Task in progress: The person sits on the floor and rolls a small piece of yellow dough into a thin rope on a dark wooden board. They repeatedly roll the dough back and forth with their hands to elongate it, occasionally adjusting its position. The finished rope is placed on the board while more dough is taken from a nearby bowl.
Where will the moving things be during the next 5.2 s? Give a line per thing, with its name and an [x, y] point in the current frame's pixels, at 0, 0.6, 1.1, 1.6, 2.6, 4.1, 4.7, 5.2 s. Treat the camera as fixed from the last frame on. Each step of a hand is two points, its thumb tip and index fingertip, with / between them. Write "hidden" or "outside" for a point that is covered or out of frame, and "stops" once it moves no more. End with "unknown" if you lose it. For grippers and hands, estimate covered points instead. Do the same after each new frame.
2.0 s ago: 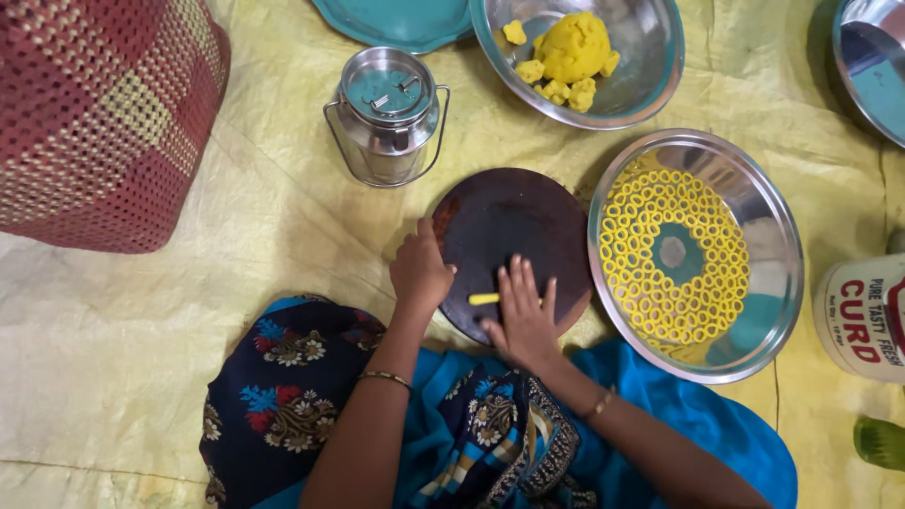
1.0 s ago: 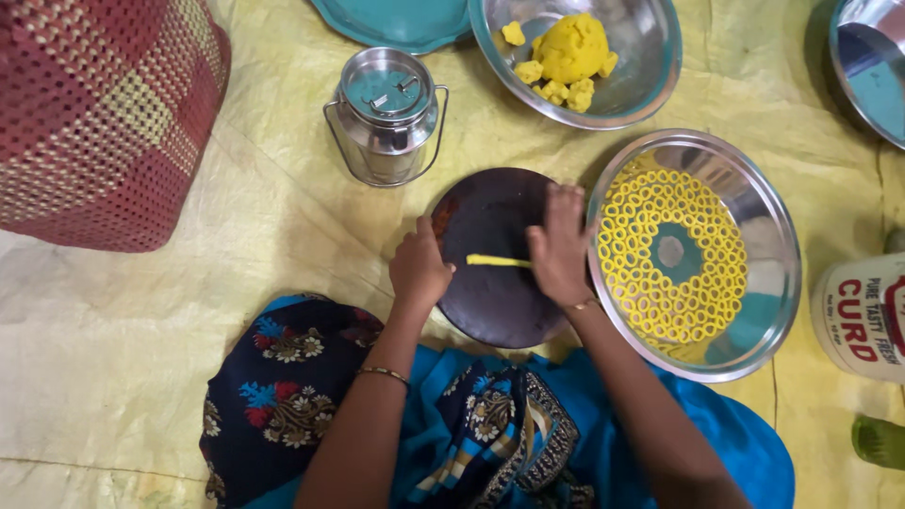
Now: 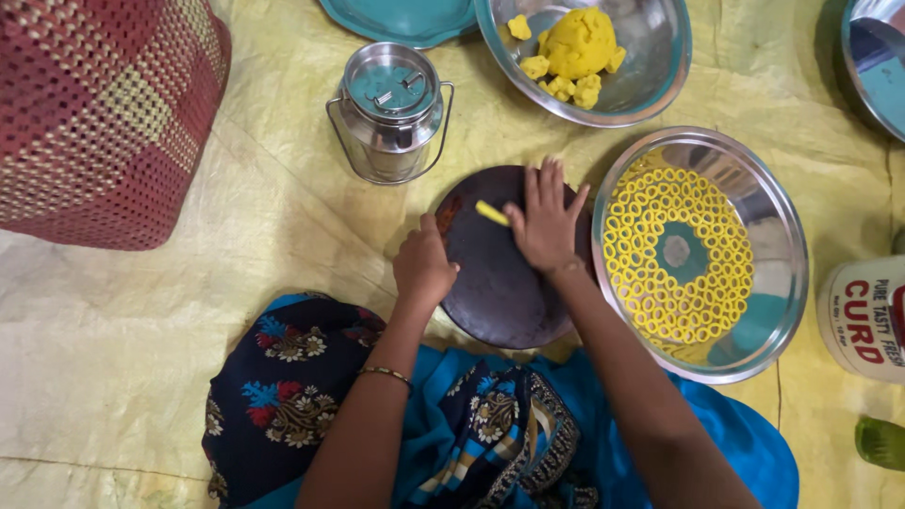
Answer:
yellow dough rope: [511, 222] [510, 264] [492, 248] [498, 260] [500, 241] [506, 231] [511, 275] [500, 229]
left hand: [457, 267]/[432, 226] [517, 280]/[500, 231] [566, 254]/[537, 198] [565, 284]/[550, 224] [577, 255]/[564, 197] [554, 213]/[529, 161] [532, 292]/[511, 232] [525, 196]/[498, 145]
right hand: [506, 205]/[533, 165] [554, 300]/[588, 269] [581, 275]/[615, 255] [579, 274]/[618, 255] [587, 272]/[620, 256] [589, 272]/[619, 260] [595, 272]/[632, 261] [593, 273]/[628, 257]

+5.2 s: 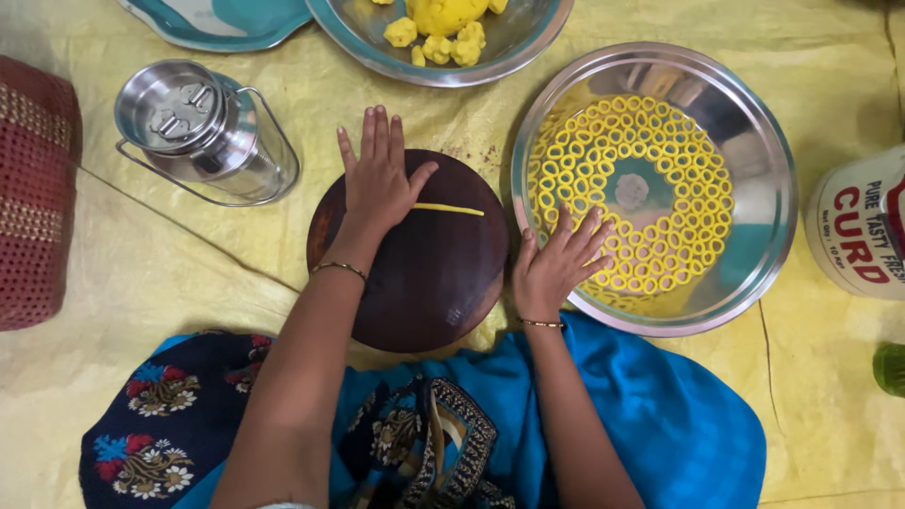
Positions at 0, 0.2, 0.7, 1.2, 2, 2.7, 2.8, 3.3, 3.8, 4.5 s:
yellow dough rope: [420, 206] [423, 226] [423, 257] [421, 226] [415, 240] [419, 259] [420, 265] [424, 228] [422, 248] [419, 238]
left hand: [435, 164]/[393, 116] [447, 218]/[415, 158] [501, 255]/[468, 189] [502, 203]/[473, 140] [514, 223]/[480, 162] [511, 279]/[488, 211] [488, 257]/[450, 196] [491, 197]/[456, 143] [480, 243]/[449, 182] [450, 205]/[408, 153]
right hand: [530, 232]/[567, 205] [530, 232]/[567, 205] [530, 233]/[567, 209] [530, 231]/[568, 206] [545, 229]/[583, 208] [548, 231]/[582, 209] [551, 232]/[581, 210] [533, 232]/[566, 206] [537, 234]/[568, 207] [539, 237]/[568, 213]

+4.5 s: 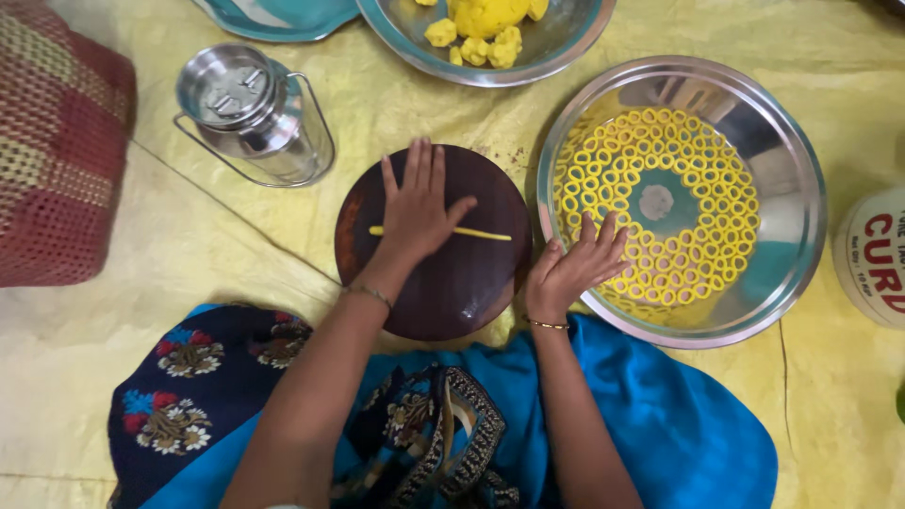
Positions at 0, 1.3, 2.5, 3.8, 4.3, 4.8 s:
yellow dough rope: [440, 230] [439, 237] [442, 278] [437, 255] [433, 210] [432, 262]
left hand: [472, 200]/[435, 146] [453, 212]/[415, 156] [464, 296]/[432, 232] [448, 278]/[413, 218] [434, 179]/[405, 119] [434, 297]/[414, 228]

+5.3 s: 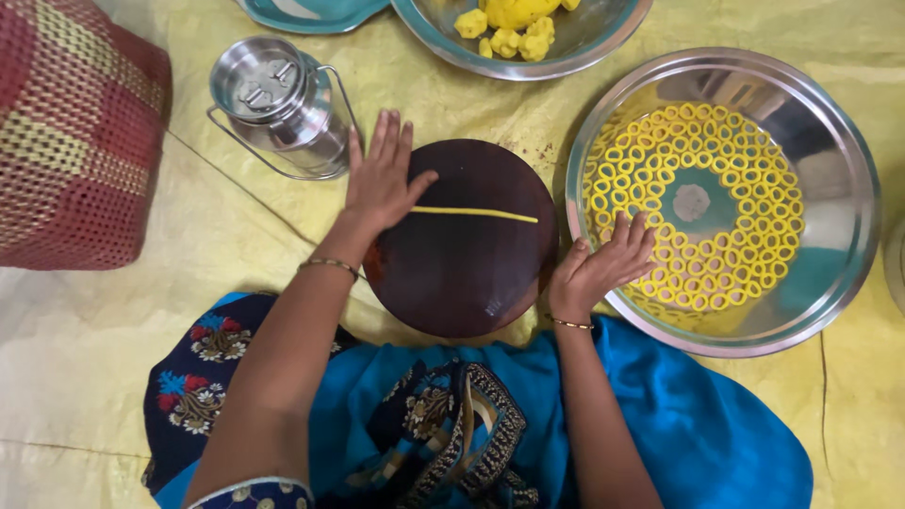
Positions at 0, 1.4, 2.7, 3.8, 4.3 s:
yellow dough rope: [454, 211] [454, 218] [448, 241] [448, 246] [448, 231]
left hand: [435, 173]/[406, 120] [433, 213]/[421, 148] [549, 266]/[538, 195] [566, 265]/[561, 201] [541, 230]/[513, 168]
right hand: [584, 238]/[625, 215] [582, 239]/[623, 216] [591, 241]/[631, 220] [611, 238]/[649, 221] [612, 236]/[652, 220]

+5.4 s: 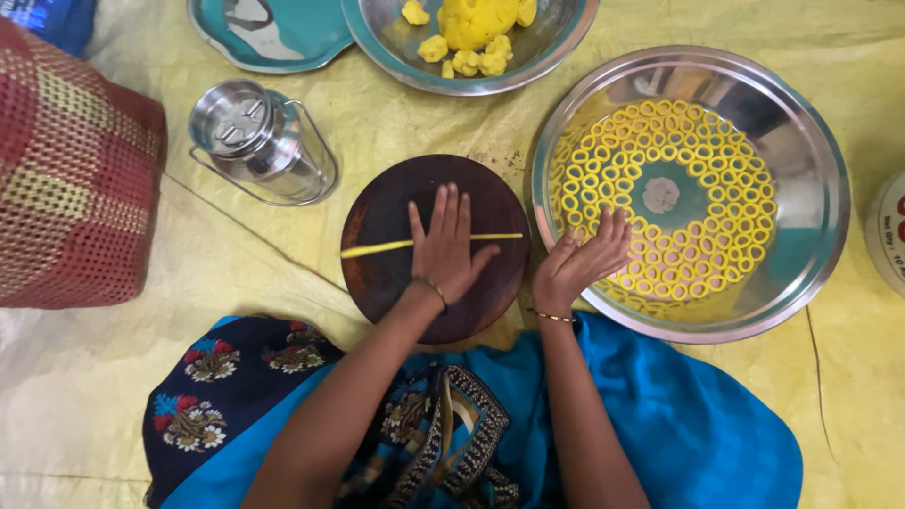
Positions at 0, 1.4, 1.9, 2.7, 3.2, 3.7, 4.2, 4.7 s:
yellow dough rope: [430, 240] [436, 249] [433, 236] [435, 250] [435, 224] [435, 246] [435, 240] [436, 258]
left hand: [496, 248]/[462, 195] [504, 286]/[470, 227] [501, 270]/[465, 210] [489, 298]/[450, 242] [494, 266]/[463, 208] [508, 320]/[485, 257] [471, 259]/[429, 211] [471, 304]/[433, 248]

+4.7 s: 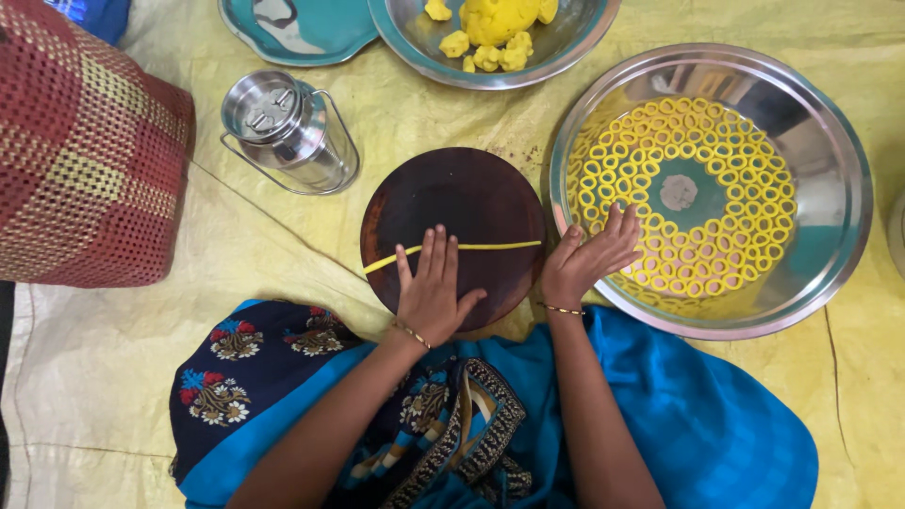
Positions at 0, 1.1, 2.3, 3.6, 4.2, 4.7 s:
left hand: [484, 293]/[448, 236] [478, 310]/[446, 250] [484, 272]/[446, 217] [448, 278]/[423, 216] [418, 256]/[380, 208] [422, 301]/[396, 241]

